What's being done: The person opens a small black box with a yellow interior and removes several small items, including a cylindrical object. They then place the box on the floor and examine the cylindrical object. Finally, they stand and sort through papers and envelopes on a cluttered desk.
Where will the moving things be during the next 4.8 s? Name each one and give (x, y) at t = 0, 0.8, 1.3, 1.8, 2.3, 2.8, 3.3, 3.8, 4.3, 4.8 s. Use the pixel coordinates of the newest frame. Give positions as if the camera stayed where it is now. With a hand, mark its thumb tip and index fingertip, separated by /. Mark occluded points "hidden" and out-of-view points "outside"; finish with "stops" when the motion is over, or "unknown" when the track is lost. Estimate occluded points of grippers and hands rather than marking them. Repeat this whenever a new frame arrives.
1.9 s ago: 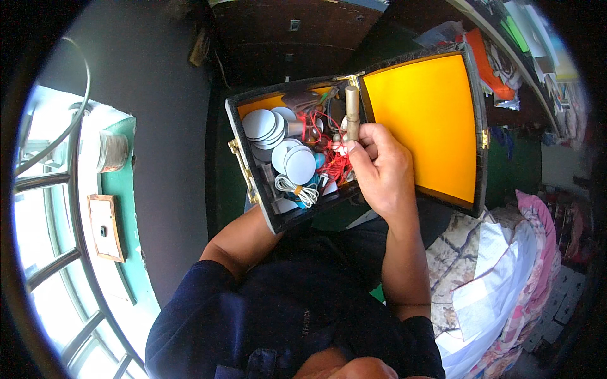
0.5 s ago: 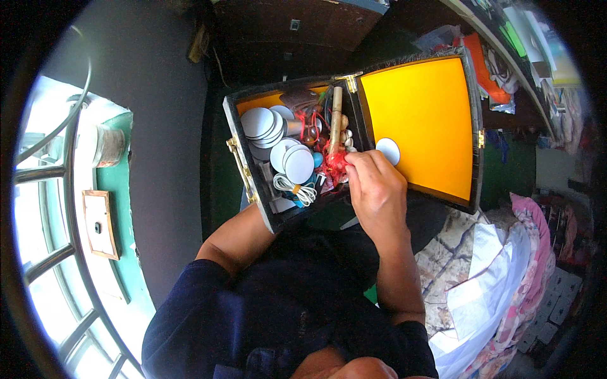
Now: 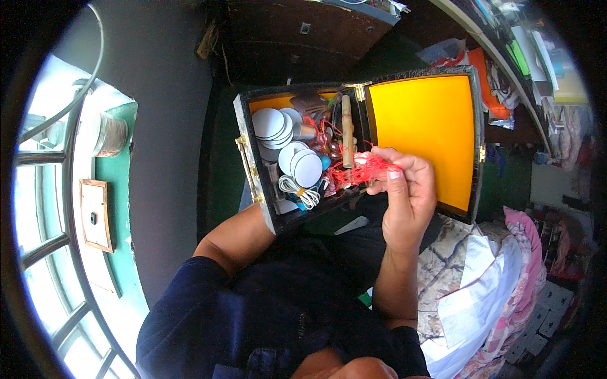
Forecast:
red string bundle with beads: (370, 171) (373, 168) (342, 179) hidden hidden hidden hidden hidden hidden hidden
coiled white cable: (300, 192) (302, 190) (308, 177) (316, 158) hidden hidden hidden hidden hidden hidden
small metal goblet: (274, 177) (276, 176) hidden hidden hidden (302, 173) (311, 178) (303, 171) hidden hidden
small black looped cord: hidden hidden hidden hidden hidden hidden hidden hidden (325, 192) (306, 146)
right hand: (394, 167)/(394, 160) (389, 159)/(390, 151) (338, 190)/(345, 167) (328, 167)/(332, 150) (307, 177)/(308, 144) (313, 185)/(315, 162) (321, 187)/(324, 181) (312, 186)/(314, 177) (327, 207)/(332, 191) (310, 156)/(317, 138)

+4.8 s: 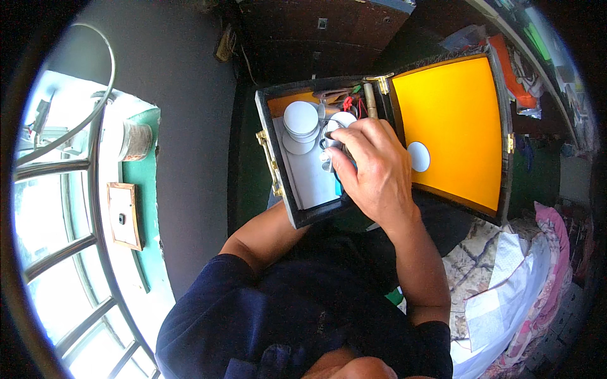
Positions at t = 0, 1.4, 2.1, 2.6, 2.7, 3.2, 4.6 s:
right hand: (334, 153)/(340, 134) (332, 166)/(329, 145) (325, 199)/(346, 154) (382, 171)/(398, 143) (380, 170)/(397, 143) (391, 156)/(399, 140) (365, 171)/(373, 143)

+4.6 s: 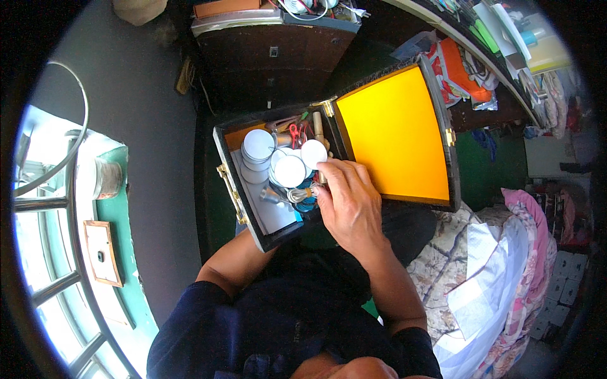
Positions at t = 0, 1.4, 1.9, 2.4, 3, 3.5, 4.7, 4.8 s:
brass-colored cylindrical tube: (321, 147) (489, 199) (446, 202) (410, 203) (344, 202) (361, 199) (384, 248) (378, 251)
red string bundle with beads: hidden (332, 194) (328, 194) (329, 190) (330, 186) (330, 181) hidden hidden
right hand: (319, 191)/(322, 164) (463, 203)/(464, 184) (378, 181)/(367, 175) (391, 194)/(385, 198) (335, 205)/(339, 189) (350, 204)/(350, 185) (369, 213)/(390, 202) (364, 215)/(386, 203)

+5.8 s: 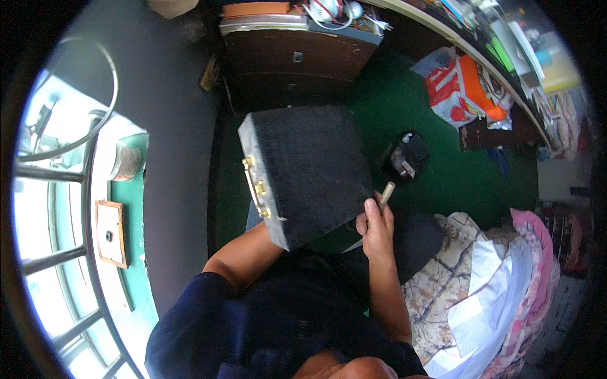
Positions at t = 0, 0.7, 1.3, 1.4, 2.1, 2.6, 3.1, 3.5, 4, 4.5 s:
black box with yellow lining: (305, 175) (336, 172) (361, 160) (360, 160) (369, 158) (337, 145) (359, 138) (370, 121) (352, 100) (359, 59)
brass-colored cylindrical tube: (384, 198) (376, 211) (370, 220) (368, 220) (363, 219) (376, 203) (433, 202) (448, 202) (452, 215) (456, 218)
right hand: (368, 198)/(366, 190) (383, 207)/(363, 200) (382, 204)/(373, 214) (381, 205)/(371, 213) (375, 204)/(365, 213) (364, 203)/(366, 200) (421, 203)/(423, 196) (436, 203)/(438, 195) (441, 215)/(441, 208) (445, 218)/(447, 210)

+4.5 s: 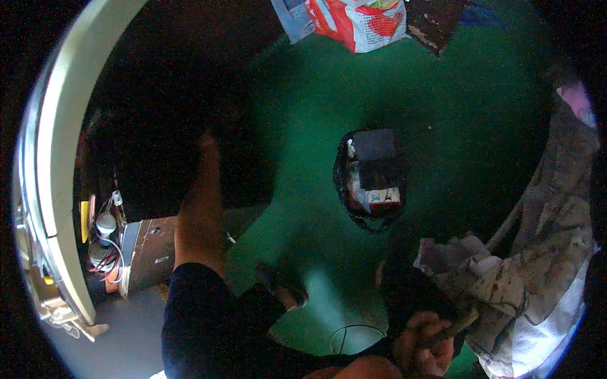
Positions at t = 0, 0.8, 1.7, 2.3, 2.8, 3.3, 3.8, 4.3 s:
brass-colored cylindrical tube: (451, 330) (341, 349) (258, 376) (254, 371) (257, 372) (253, 378) outside outside
left hand: (222, 125)/(222, 121) (280, 347)/(295, 313) (222, 365)/(230, 360) (222, 362)/(230, 357) (221, 362)/(228, 356) (217, 365)/(221, 359) (213, 372)/(219, 365) outside/(218, 374)
right hand: (416, 352)/(425, 329) (343, 353)/(319, 343) outside outside/(277, 376) outside/(281, 372) outside outside outside

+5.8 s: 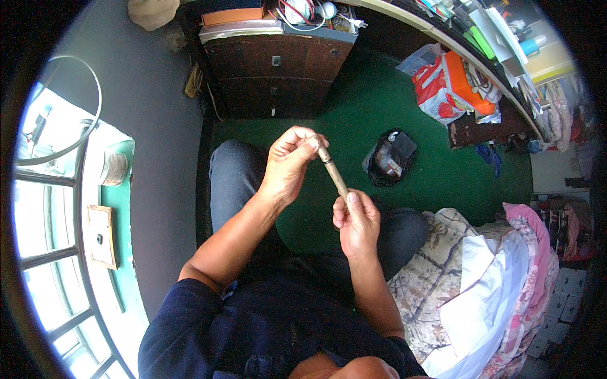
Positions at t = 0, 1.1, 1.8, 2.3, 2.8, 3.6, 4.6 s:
brass-colored cylindrical tube: (334, 173) (345, 186) (349, 189) (342, 189) (338, 189) (347, 188) (346, 189)
left hand: (315, 142)/(317, 140) (294, 124)/(298, 125) (282, 117)/(287, 118) (286, 119)/(292, 121) (286, 122)/(295, 123) (289, 136)/(298, 134) (287, 139)/(293, 140)
right hand: (352, 193)/(341, 192) (354, 206)/(361, 198) (359, 208)/(365, 200) (352, 208)/(358, 199) (350, 206)/(354, 198) (360, 206)/(358, 198) (362, 206)/(363, 198)

